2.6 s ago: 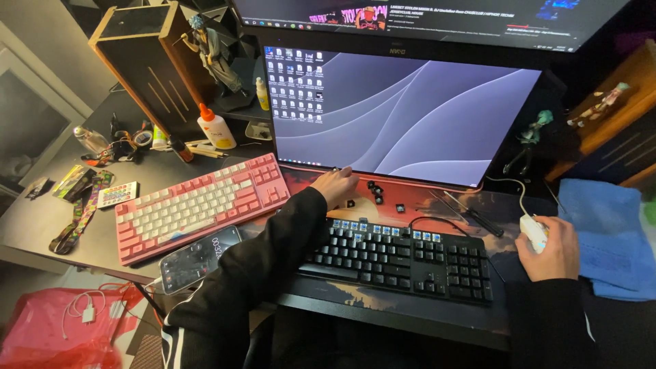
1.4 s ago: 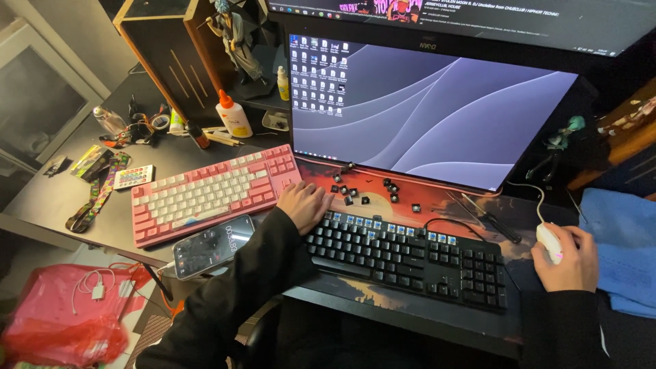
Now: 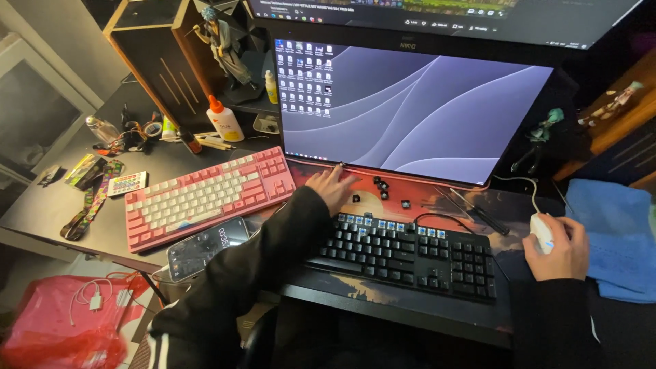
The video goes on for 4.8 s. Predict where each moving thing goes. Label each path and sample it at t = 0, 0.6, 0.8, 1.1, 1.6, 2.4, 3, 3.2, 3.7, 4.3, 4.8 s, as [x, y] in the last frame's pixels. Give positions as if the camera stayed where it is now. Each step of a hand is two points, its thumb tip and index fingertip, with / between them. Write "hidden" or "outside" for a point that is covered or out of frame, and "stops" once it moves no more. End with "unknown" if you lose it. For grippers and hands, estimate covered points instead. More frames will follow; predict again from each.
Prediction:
left hand: [352, 193]/[353, 179] [311, 201]/[300, 197] [308, 195]/[296, 197] [308, 190]/[293, 199] [309, 193]/[294, 200] [366, 188]/[355, 174] [327, 259]/[317, 212] [312, 276]/[304, 209] [316, 278]/[309, 217] [309, 275]/[298, 224] [306, 273]/[292, 224]

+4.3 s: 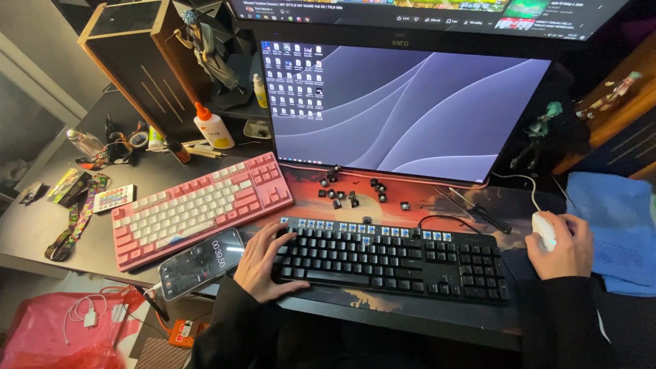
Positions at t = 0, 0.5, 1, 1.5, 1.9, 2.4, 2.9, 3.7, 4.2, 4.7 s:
left hand: [309, 285]/[294, 233] [305, 283]/[287, 233] [306, 284]/[287, 233] [251, 270]/[251, 262] [268, 277]/[274, 273] [280, 282]/[288, 268] [280, 280]/[289, 267] [277, 280]/[287, 266] [287, 272]/[283, 242] [292, 272]/[284, 242]
right hand: [536, 235]/[540, 214] [537, 235]/[541, 214] [414, 229]/[410, 223] [257, 261]/[270, 256] [255, 254]/[271, 250] [252, 252]/[266, 251] [253, 251]/[270, 252] [254, 241]/[274, 242] [270, 190]/[296, 206] [317, 180]/[327, 183]

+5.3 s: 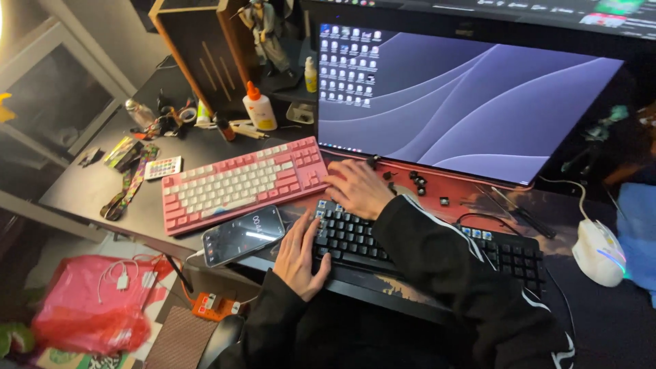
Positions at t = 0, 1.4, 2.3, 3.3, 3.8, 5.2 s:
left hand: [330, 255]/[319, 219] [347, 265]/[317, 219] [346, 265]/[317, 222] [345, 264]/[314, 220] [345, 265]/[310, 223] [330, 261]/[318, 231]
right hand: [326, 191]/[328, 181] [309, 209]/[323, 208] [339, 173]/[345, 169] [314, 224]/[329, 222] [310, 224]/[321, 223] [510, 214]/[508, 198]

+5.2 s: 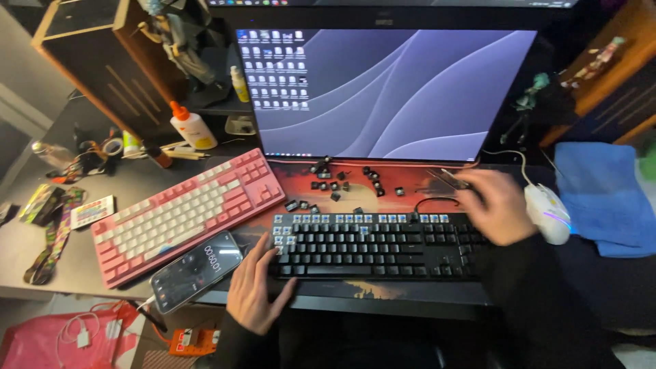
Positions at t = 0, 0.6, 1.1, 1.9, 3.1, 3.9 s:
white computer mouse: [548, 213] [544, 206] [534, 213] stops
left hand: [295, 278]/[276, 250] [270, 276]/[283, 257] [276, 275]/[289, 259] [271, 272]/[283, 253] [306, 264]/[305, 234] [308, 268]/[312, 247]
right hand: [461, 194]/[456, 178] [536, 215]/[539, 191] [528, 221]/[537, 194] stops

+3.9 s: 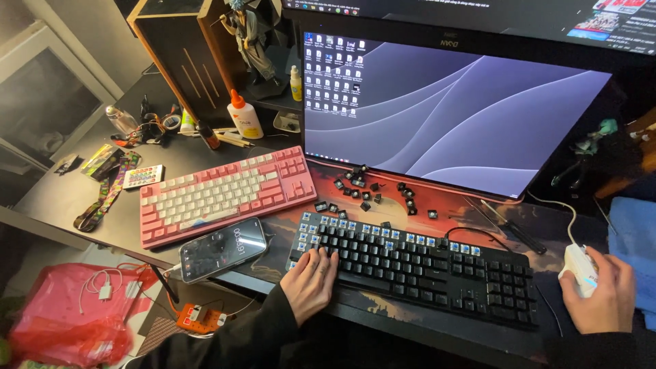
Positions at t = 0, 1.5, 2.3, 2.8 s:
left hand: [328, 273]/[336, 253] [345, 207]/[359, 192] [331, 283]/[341, 254] [341, 279]/[349, 260]
right hand: [570, 275]/[590, 249] [566, 273]/[588, 250] [572, 275]/[603, 257] [571, 275]/[599, 257]

